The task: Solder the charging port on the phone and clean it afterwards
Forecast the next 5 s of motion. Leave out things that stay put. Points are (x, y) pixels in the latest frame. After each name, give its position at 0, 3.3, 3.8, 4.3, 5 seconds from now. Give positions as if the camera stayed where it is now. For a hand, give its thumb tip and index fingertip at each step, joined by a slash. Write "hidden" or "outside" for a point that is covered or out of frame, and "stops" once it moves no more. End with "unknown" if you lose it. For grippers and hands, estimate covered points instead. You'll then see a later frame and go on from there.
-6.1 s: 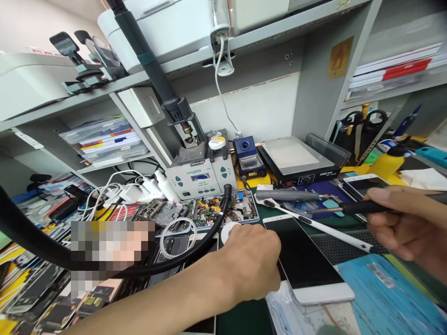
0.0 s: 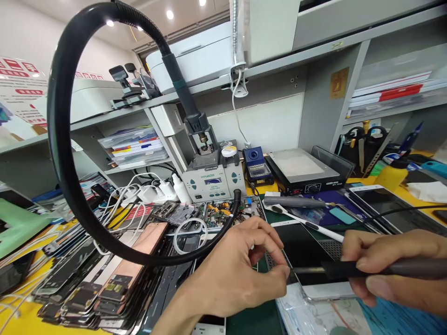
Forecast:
black soldering iron: (367, 270) (381, 267) (377, 260) (375, 253) (386, 226)
right hand: (374, 285)/(365, 268) (371, 268)/(355, 258) (371, 258)/(365, 262) (366, 243)/(375, 255) (361, 208)/(379, 228)

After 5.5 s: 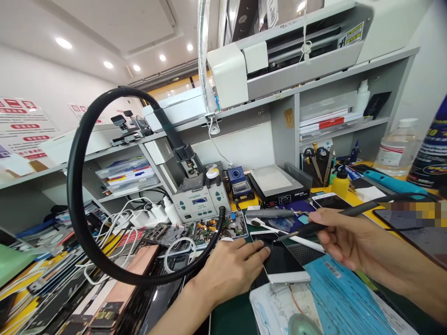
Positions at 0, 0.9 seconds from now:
black soldering iron: (323, 225) (332, 225)
white smartphone with black screen: (279, 258) (269, 250)
left hand: (263, 263)/(270, 251) (254, 256)/(255, 265)

